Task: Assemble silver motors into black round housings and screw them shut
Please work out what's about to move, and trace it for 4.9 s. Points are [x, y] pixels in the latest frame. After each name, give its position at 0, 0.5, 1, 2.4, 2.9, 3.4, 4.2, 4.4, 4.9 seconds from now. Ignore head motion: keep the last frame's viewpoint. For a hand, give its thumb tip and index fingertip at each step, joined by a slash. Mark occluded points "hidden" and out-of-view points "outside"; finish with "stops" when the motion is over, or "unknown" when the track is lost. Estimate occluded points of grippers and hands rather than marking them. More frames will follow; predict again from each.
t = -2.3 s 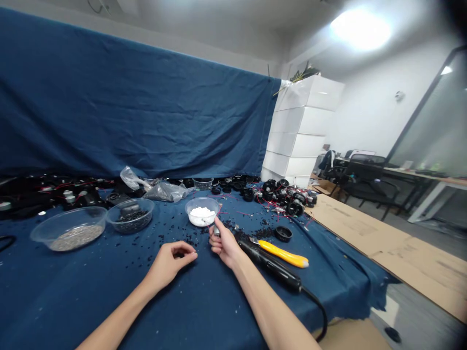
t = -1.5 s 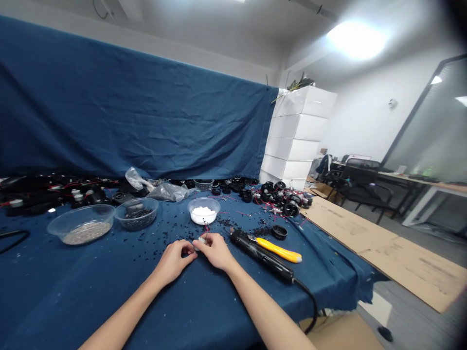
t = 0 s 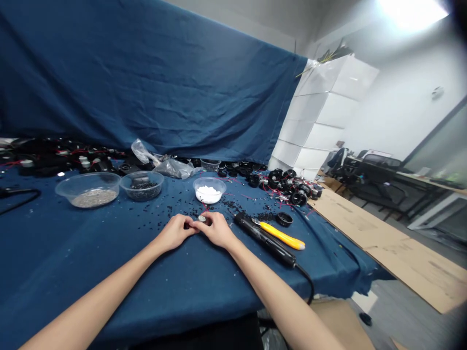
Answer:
silver motor with wires: [202, 219] [202, 219] [200, 218] [195, 221] hidden hidden [195, 221] [203, 216] [308, 203]
left hand: [199, 227]/[195, 233] [197, 228]/[196, 232] [195, 227]/[193, 231] [190, 231]/[200, 215] [183, 226]/[191, 213] [182, 225]/[188, 213] [192, 224]/[192, 220] [207, 230]/[202, 224] [250, 228]/[247, 235]
right hand: [192, 222]/[199, 226] [191, 222]/[199, 225] [191, 222]/[197, 221] [193, 225]/[195, 218] [193, 226]/[195, 215] [190, 227]/[189, 213] [192, 220]/[196, 220] [204, 208]/[201, 220] [323, 200]/[299, 196]

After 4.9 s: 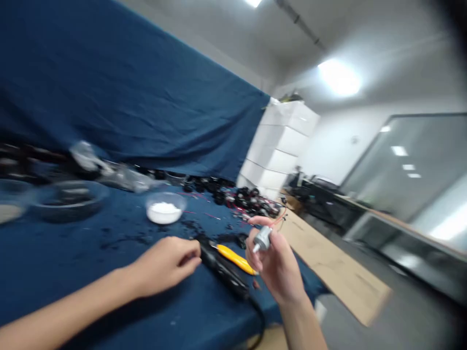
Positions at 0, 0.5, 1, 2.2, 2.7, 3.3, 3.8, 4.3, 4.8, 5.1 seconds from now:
black round housing: [243, 240] [254, 240] [167, 257] [130, 261] [136, 263] [131, 267] stops
silver motor with wires: [263, 238] [290, 256] [202, 257] [157, 258] [159, 258] [146, 271] [154, 262] stops
small white gear: [255, 249] [285, 259] hidden hidden hidden hidden hidden hidden hidden hidden
left hand: [206, 264]/[203, 274] [260, 247]/[257, 240] [166, 240]/[177, 256] [142, 241]/[144, 259] [146, 258]/[149, 257] [143, 263]/[143, 264] [144, 259]/[143, 250] [144, 252]/[146, 256] [147, 253]/[150, 259] [149, 253]/[151, 264]
right hand: [276, 236]/[256, 228] [292, 246]/[286, 251] [187, 257]/[195, 260] [145, 264]/[156, 258] [150, 261]/[161, 256] [135, 277]/[145, 268] [144, 267]/[151, 261] [147, 266]/[153, 264] [144, 266]/[156, 270] [142, 268]/[153, 268]

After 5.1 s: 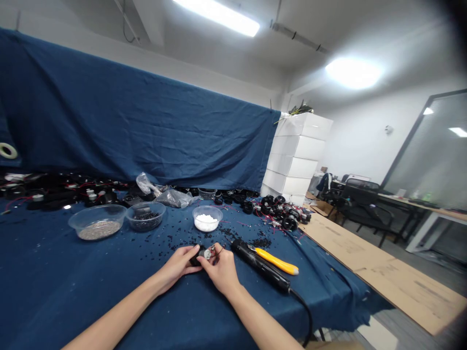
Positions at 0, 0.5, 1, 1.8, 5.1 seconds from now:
black round housing: [197, 256] [197, 255] [196, 258] [194, 255] [226, 298]
left hand: [204, 245]/[205, 255] [202, 244]/[206, 252] [202, 244]/[202, 251] [199, 247]/[202, 250] [245, 318]/[243, 266]
right hand: [200, 257]/[207, 258] [199, 258]/[203, 259] [199, 260]/[202, 257] [200, 259]/[203, 259] [219, 306]/[211, 275]

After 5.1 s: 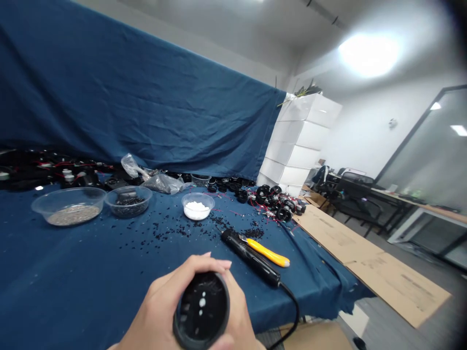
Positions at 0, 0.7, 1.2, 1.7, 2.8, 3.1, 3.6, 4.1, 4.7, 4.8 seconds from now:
black round housing: [201, 310] [194, 319] hidden hidden [171, 227] [175, 229] [176, 231] stops
small white gear: [202, 302] [196, 316] [202, 335] [198, 339] [178, 241] [175, 229] [177, 231] [175, 233] stops
yellow utility knife: [266, 252] [266, 252] [266, 252] [266, 252] [266, 252] [266, 252] [282, 254] [278, 250] stops
left hand: [224, 332]/[226, 271] outside/[225, 290] unknown
right hand: [198, 309]/[189, 273] [179, 346]/[181, 283] [207, 340]/[185, 311] outside/[175, 321] [217, 214]/[218, 212] [235, 226]/[235, 226] [224, 220]/[224, 219] [212, 222]/[213, 220] [212, 223]/[214, 221] [218, 220]/[219, 221]

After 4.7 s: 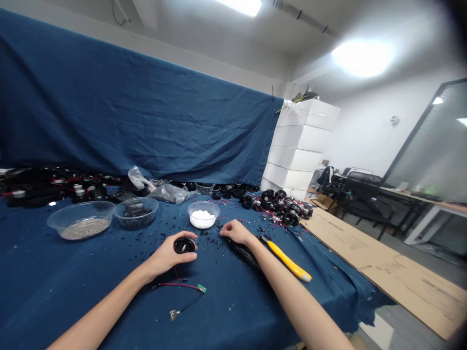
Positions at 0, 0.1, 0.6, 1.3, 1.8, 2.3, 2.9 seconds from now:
black round housing: [185, 246] [184, 246] [191, 249] [199, 259] [201, 263] [202, 269] [202, 269]
small white gear: [185, 248] [184, 248] [190, 251] [198, 258] [200, 261] [202, 268] [201, 267]
black electric screwdriver: [247, 256] [247, 256] [263, 269] [259, 293] [266, 302] [274, 299] [266, 296]
left hand: [198, 254]/[198, 239] [198, 256]/[198, 237] [205, 258]/[202, 237] [208, 265]/[212, 243] [209, 266]/[214, 248] [209, 271]/[215, 258] [208, 272]/[216, 259]
right hand: [218, 232]/[220, 231] [224, 230]/[225, 231] [251, 266]/[254, 262] [253, 307]/[251, 289] [251, 306]/[250, 294] [263, 310]/[249, 281] [266, 334]/[241, 276]

